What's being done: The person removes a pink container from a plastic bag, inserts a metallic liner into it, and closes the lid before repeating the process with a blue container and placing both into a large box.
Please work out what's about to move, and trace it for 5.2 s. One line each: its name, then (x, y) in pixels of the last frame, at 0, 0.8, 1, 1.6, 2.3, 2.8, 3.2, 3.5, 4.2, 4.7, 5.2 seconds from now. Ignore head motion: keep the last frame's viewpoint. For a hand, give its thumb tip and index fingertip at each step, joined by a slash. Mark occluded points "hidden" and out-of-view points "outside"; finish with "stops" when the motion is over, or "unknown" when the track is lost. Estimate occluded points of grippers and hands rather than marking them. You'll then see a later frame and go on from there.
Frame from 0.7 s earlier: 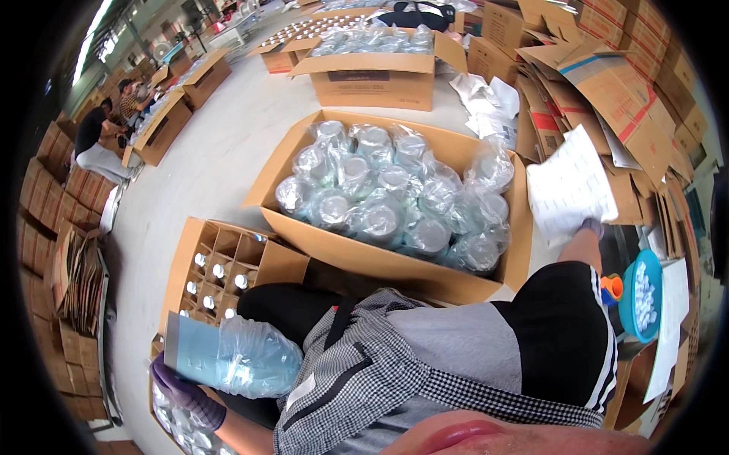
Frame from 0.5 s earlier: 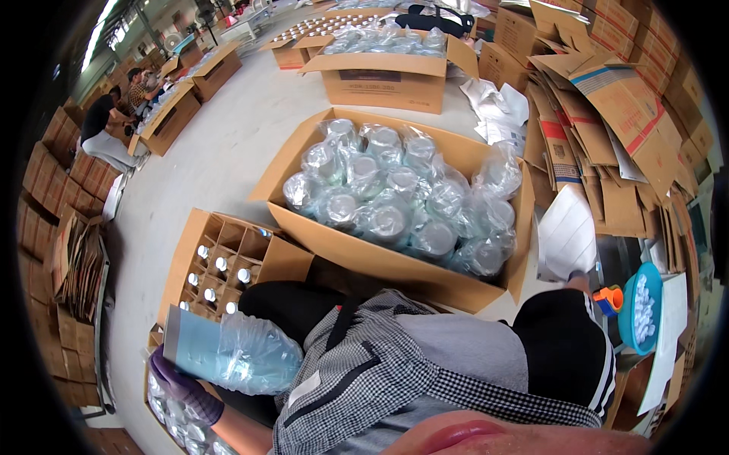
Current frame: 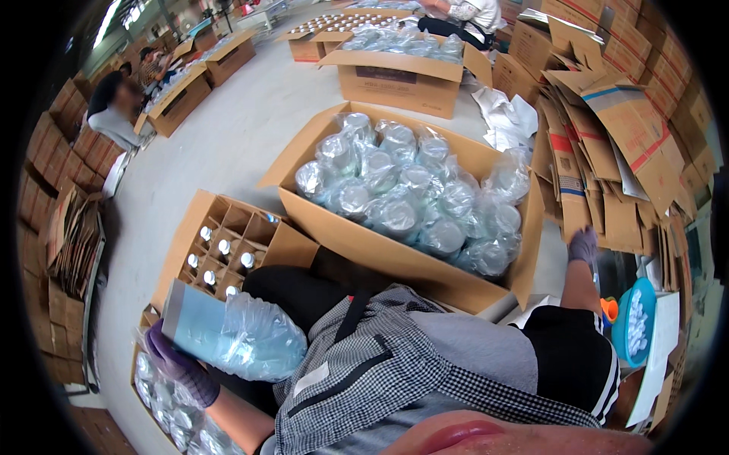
light blue tumbler: (228, 331) (244, 325) (247, 332) (242, 319) (251, 304) (254, 324) (213, 302) (239, 311) (210, 295) stops
clear plastic bag: (262, 338) (272, 336) (277, 339) (275, 332) (288, 317) (257, 325) (217, 303) (245, 313) (217, 298) stops
small knife with tan handle: hidden hidden hidden hidden hidden hidden hidden hidden (217, 339) (173, 320) (195, 295)
left hand: (155, 333)/(165, 325) (162, 325)/(178, 319) (164, 320)/(175, 313) (180, 332)/(168, 309) (231, 351)/(201, 348) (178, 315)/(179, 314) (154, 257)/(152, 270) (170, 278)/(172, 282) (233, 335)/(236, 331) (189, 325)/(191, 328) (204, 288)/(210, 301)
right hand: (579, 223)/(584, 223) (343, 234)/(345, 225) (341, 234)/(346, 228) (264, 311)/(251, 305) (236, 275)/(230, 273) (206, 279)/(199, 281) (163, 243)/(159, 252) (203, 260)/(204, 258) (209, 319)/(203, 317) (286, 246)/(273, 235) (284, 230)/(279, 224)

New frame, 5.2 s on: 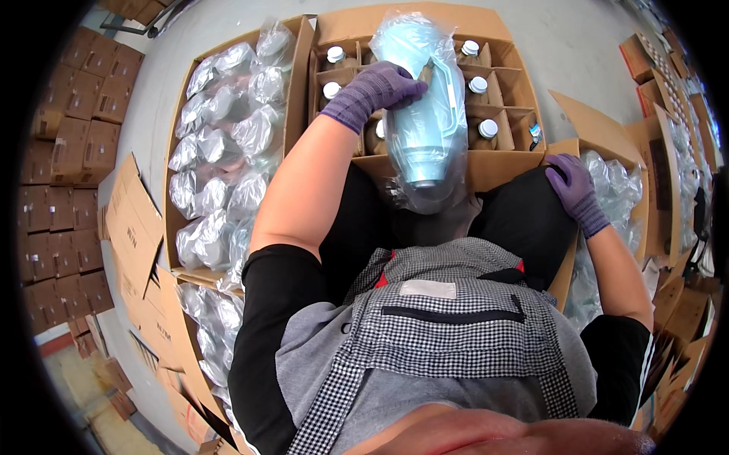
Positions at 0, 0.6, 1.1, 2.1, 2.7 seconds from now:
small knife with tan handle: (418, 83) (431, 77) stops
left hand: (427, 87)/(409, 99) (368, 86)/(357, 84) (320, 215)/(339, 195) (500, 275)/(477, 262) (345, 275)/(350, 268)
right hand: (550, 172)/(550, 160) (546, 212)/(541, 179) (563, 209)/(543, 194) (584, 261)/(579, 258) (628, 284)/(619, 285)

